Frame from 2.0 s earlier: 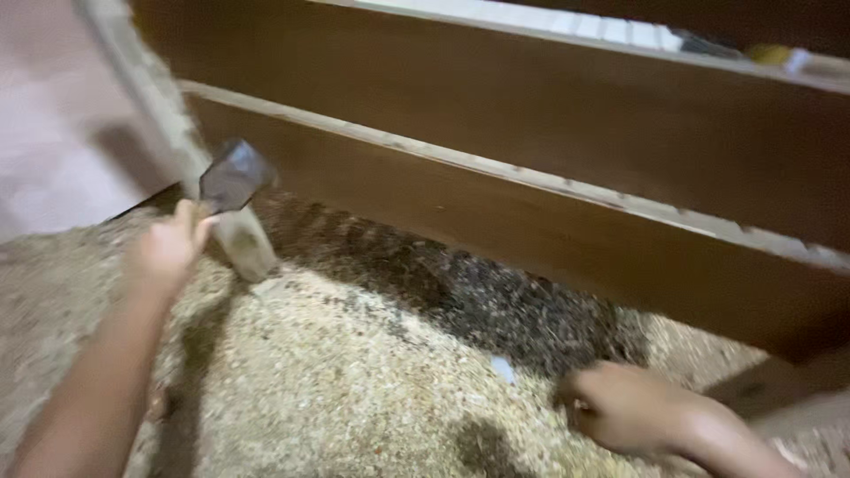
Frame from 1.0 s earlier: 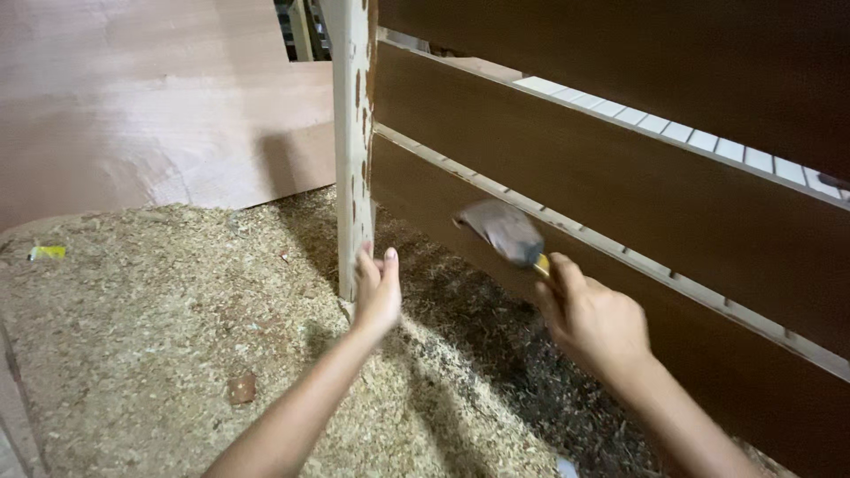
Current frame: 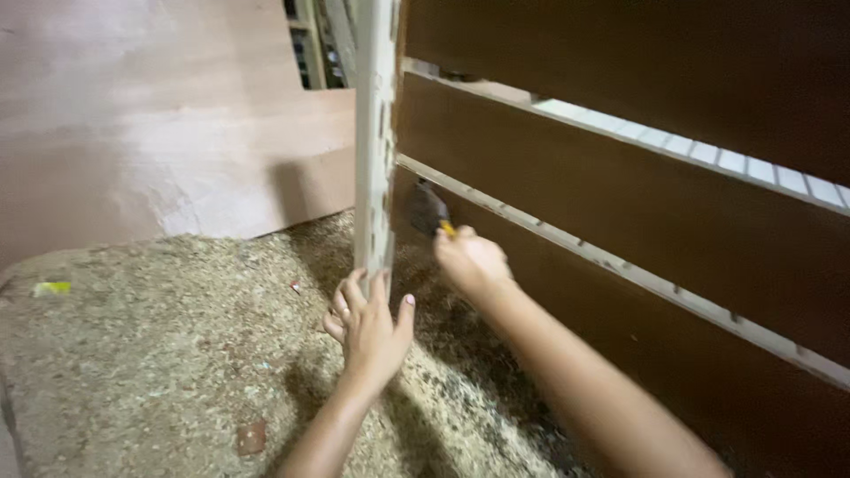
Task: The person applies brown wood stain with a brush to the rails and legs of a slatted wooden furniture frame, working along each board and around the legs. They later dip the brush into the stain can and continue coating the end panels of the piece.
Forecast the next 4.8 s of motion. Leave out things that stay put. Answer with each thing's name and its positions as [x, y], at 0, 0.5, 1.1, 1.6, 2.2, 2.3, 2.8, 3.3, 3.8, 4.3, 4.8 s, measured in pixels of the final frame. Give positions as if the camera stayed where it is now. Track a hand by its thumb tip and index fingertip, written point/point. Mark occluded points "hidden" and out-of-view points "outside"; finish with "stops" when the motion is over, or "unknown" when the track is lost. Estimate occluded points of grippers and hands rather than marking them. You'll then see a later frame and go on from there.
wide paintbrush with yellow and black handle: [440, 222] [684, 362] outside outside outside hidden hidden hidden hidden outside outside
left hand: [410, 300]/[383, 272] [467, 317]/[445, 282] outside/[747, 460] outside outside unknown
right hand: [450, 241]/[464, 248] [759, 453]/[703, 381] outside outside unknown

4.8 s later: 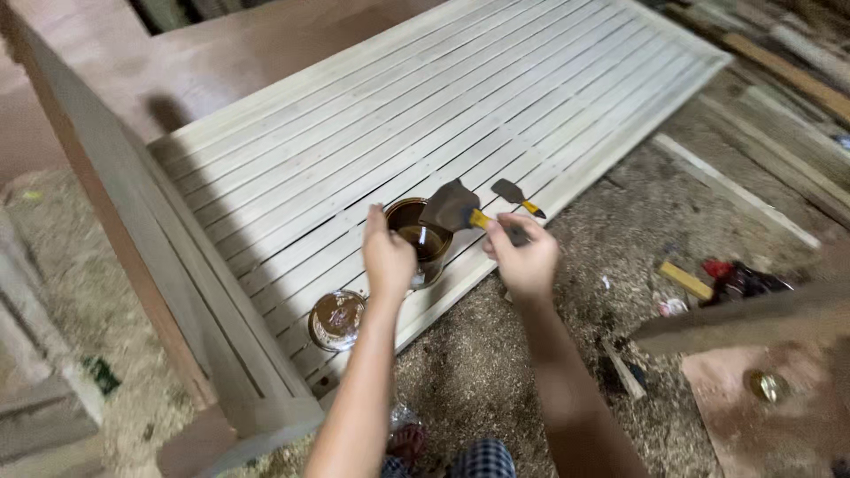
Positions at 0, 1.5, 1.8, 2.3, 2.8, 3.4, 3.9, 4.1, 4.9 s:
wide paintbrush with yellow and black handle: [470, 215] [432, 237] [432, 235] [430, 229] [427, 229] [368, 274] [342, 305] [336, 301] [345, 301]
left hand: [392, 239]/[378, 205] [407, 319]/[382, 301] [401, 322]/[381, 303] [395, 326]/[371, 310] [374, 317]/[352, 301] [361, 354]/[336, 344] [363, 369]/[337, 361] [366, 371]/[340, 362] [367, 379]/[340, 369]
right hand: [491, 228]/[496, 218] [451, 260]/[457, 255] [450, 256]/[456, 254] [445, 248]/[452, 246] [446, 246]/[453, 244] [391, 285]/[393, 281] [356, 310]/[355, 302] [348, 304]/[348, 296] [368, 303]/[358, 306]

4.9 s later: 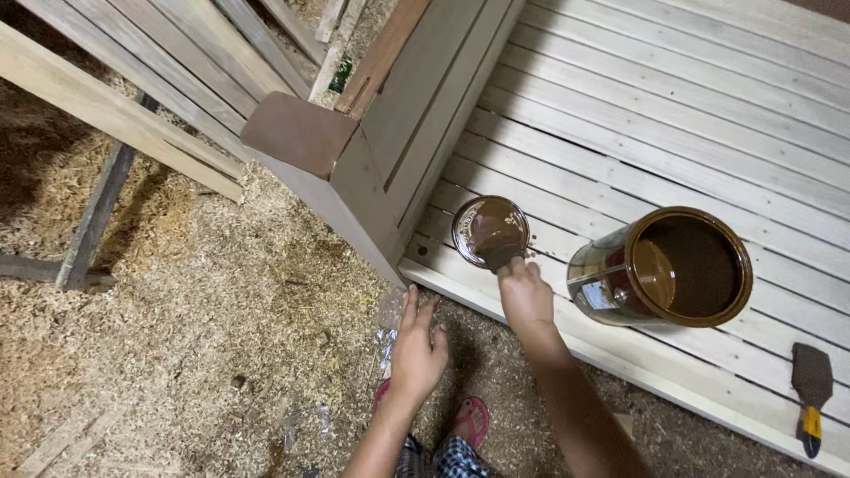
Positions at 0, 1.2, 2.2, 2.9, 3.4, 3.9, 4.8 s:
wide paintbrush with yellow and black handle: [505, 258] [524, 243] [457, 222] [450, 227] [455, 234] [457, 235] [484, 208]
left hand: [437, 332]/[433, 296] [437, 320]/[431, 287] [337, 296]/[331, 263] [316, 264]/[294, 215] [329, 253]/[294, 193] [314, 255]/[268, 198] [315, 260]/[274, 202]
right hand: [517, 285]/[507, 275] [529, 229]/[539, 231] [495, 244]/[484, 235] [482, 237]/[471, 231] [483, 243]/[475, 238] [493, 252]/[485, 248] [523, 223]/[513, 221]

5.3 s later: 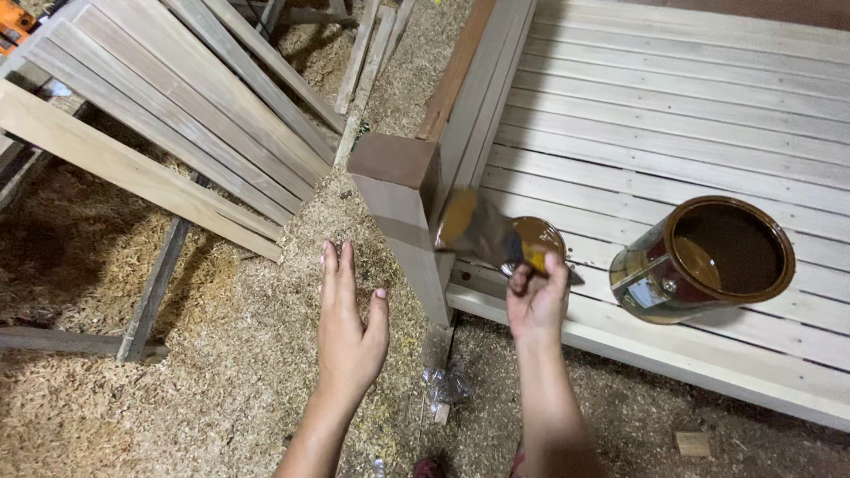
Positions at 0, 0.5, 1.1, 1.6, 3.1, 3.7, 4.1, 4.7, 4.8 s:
wide paintbrush with yellow and black handle: [511, 247] [501, 275] [440, 290] [444, 289] [474, 266] [441, 299] [437, 309] [441, 315] [444, 317]
left hand: [380, 291]/[343, 242] [380, 304]/[346, 259] [366, 313]/[334, 270] [369, 310]/[337, 264] [376, 302]/[348, 254] [366, 313]/[337, 270] [363, 314]/[334, 272] [375, 317]/[347, 276] [376, 319]/[349, 278]
right hand: [545, 251]/[536, 251] [539, 290]/[534, 283] [433, 329]/[448, 309] [439, 324]/[452, 305] [487, 293]/[490, 273] [436, 327]/[445, 311] [428, 332]/[433, 322] [433, 342]/[442, 327] [440, 336]/[447, 321]

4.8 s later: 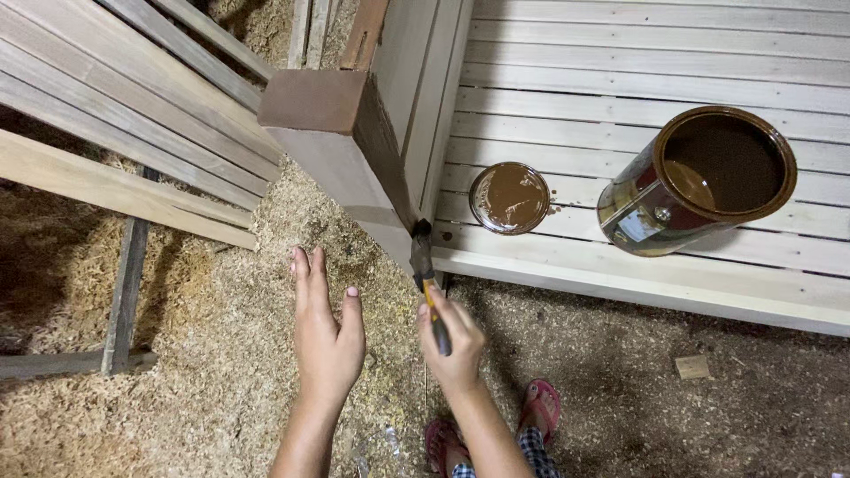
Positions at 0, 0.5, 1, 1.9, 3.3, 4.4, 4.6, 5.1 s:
wide paintbrush with yellow and black handle: [425, 276] [433, 261] [439, 254] [443, 249] [436, 247] [441, 250] [425, 242] [427, 259]
left hand: [349, 289]/[313, 249] [378, 285]/[344, 245] [384, 298]/[355, 259] [391, 299]/[360, 265] [401, 291]/[358, 265] [412, 295]/[373, 272] [397, 298]/[356, 280] [391, 297]/[351, 279]
right hand: [423, 296]/[428, 280] [433, 286]/[436, 273] [446, 279]/[449, 264] [453, 260]/[453, 250] [443, 275]/[440, 254] [452, 280]/[445, 268] [436, 268]/[432, 262] [434, 276]/[425, 269]

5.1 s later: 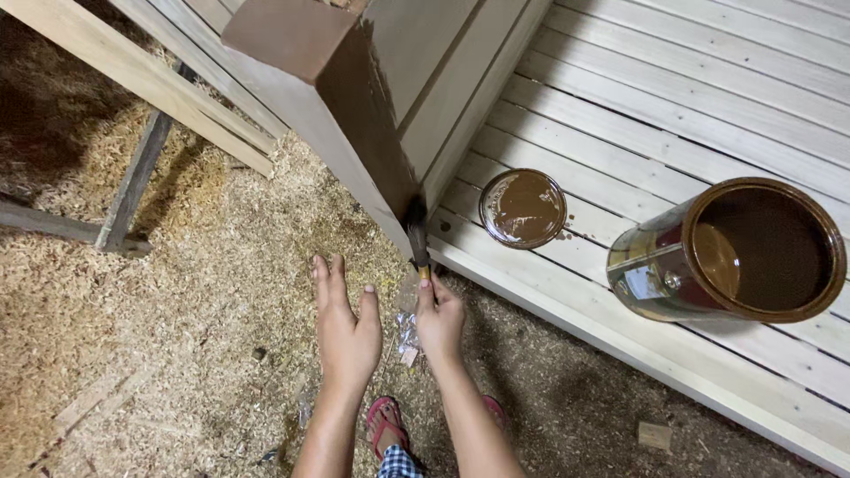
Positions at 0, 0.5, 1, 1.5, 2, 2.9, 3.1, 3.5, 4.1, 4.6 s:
wide paintbrush with yellow and black handle: [421, 259] [423, 251] [428, 258] [426, 267] [426, 262] [411, 157] [471, 162] [438, 181] [496, 129] [438, 153]
left hand: [367, 289]/[335, 256] [374, 285]/[341, 249] [374, 297]/[346, 262] [373, 291]/[343, 259] [370, 291]/[341, 260] [330, 244]/[274, 195] [335, 219]/[282, 164] [345, 213]/[300, 147] [319, 191]/[287, 117] [296, 186]/[270, 111]
right hand: [421, 279]/[416, 267] [424, 273]/[426, 257] [432, 276]/[420, 277] [437, 290]/[425, 292] [436, 283]/[426, 287] [438, 207]/[420, 193] [483, 212]/[458, 213] [455, 204]/[443, 206] [508, 159]/[490, 173] [468, 195]/[446, 200]

